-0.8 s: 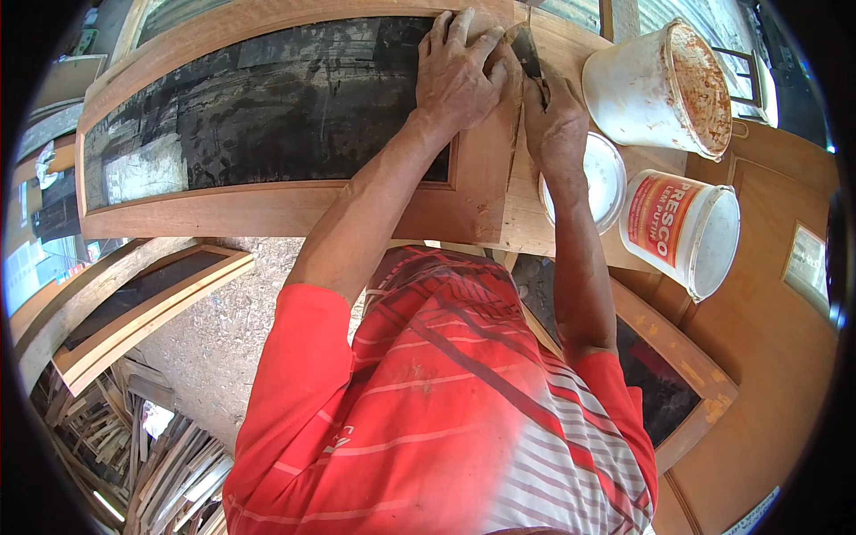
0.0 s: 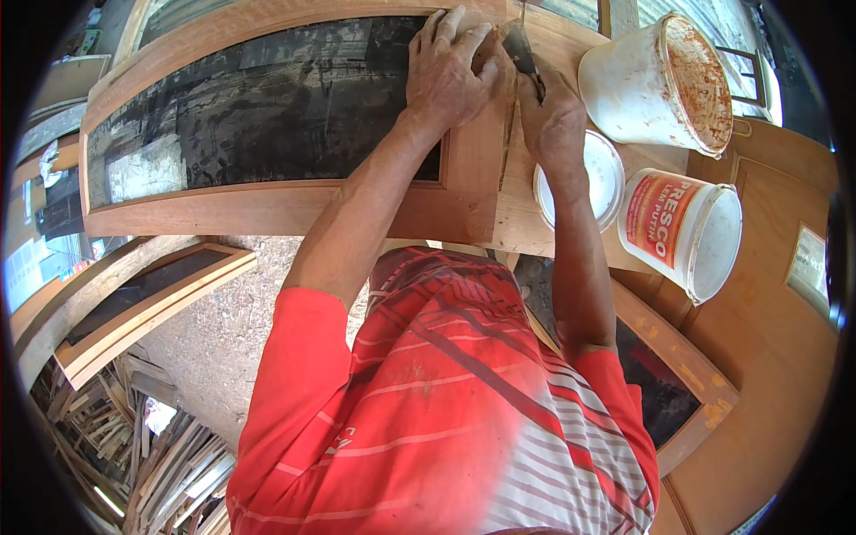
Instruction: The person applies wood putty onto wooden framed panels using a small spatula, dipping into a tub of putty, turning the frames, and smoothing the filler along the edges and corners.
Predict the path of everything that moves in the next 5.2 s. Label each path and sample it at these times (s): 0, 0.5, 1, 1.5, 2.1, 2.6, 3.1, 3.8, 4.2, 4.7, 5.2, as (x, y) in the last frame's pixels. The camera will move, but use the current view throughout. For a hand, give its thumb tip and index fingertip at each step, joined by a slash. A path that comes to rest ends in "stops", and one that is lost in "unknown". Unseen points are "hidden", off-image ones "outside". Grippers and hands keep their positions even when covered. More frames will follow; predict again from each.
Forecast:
small metal putty knife: (522, 52) (522, 44) (533, 61) (491, 44) (486, 49) (484, 44) (486, 50) (487, 52) (485, 46) (542, 80) (579, 199)
left hand: (494, 63)/(490, 27) (497, 63)/(494, 31) (496, 62)/(494, 27) (485, 54)/(479, 28) (486, 58)/(486, 30) (490, 58)/(483, 24) (489, 59)/(483, 26) (486, 55)/(480, 27) (488, 57)/(479, 21) (484, 50)/(479, 19) (455, 163)/(456, 121)
right hand: (526, 78)/(535, 57) (531, 66)/(536, 53) (537, 89)/(542, 66) (502, 75)/(496, 44) (503, 65)/(498, 36) (502, 49)/(497, 28) (498, 67)/(497, 28) (500, 69)/(497, 34) (506, 63)/(501, 35) (544, 139)/(556, 106) (562, 247)/(579, 212)

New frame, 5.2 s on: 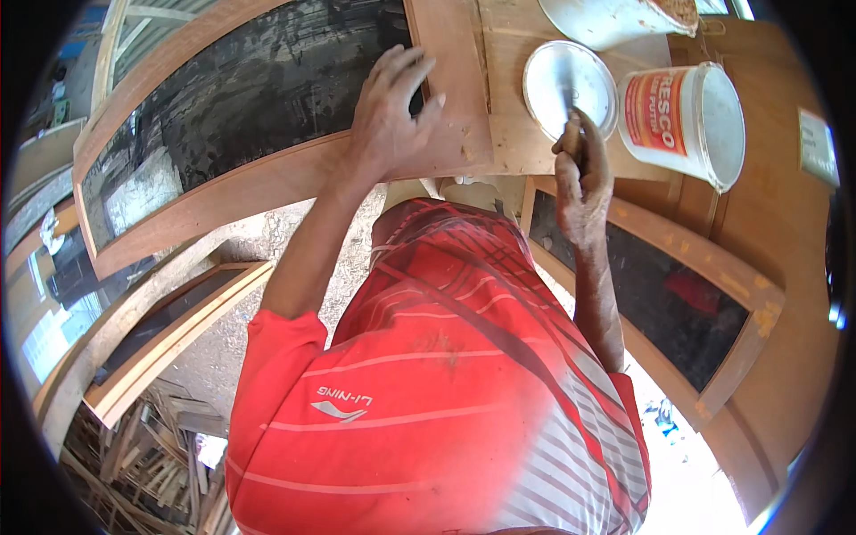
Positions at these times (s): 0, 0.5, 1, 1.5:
small metal putty knife: (568, 102) (493, 188) (484, 183) (483, 158)
left hand: (437, 97)/(427, 58) (453, 161)/(459, 114) (447, 150)/(467, 118) (446, 150)/(472, 118)
right hand: (566, 153)/(572, 115) (504, 238)/(509, 205) (489, 227)/(496, 201) (493, 202)/(498, 173)

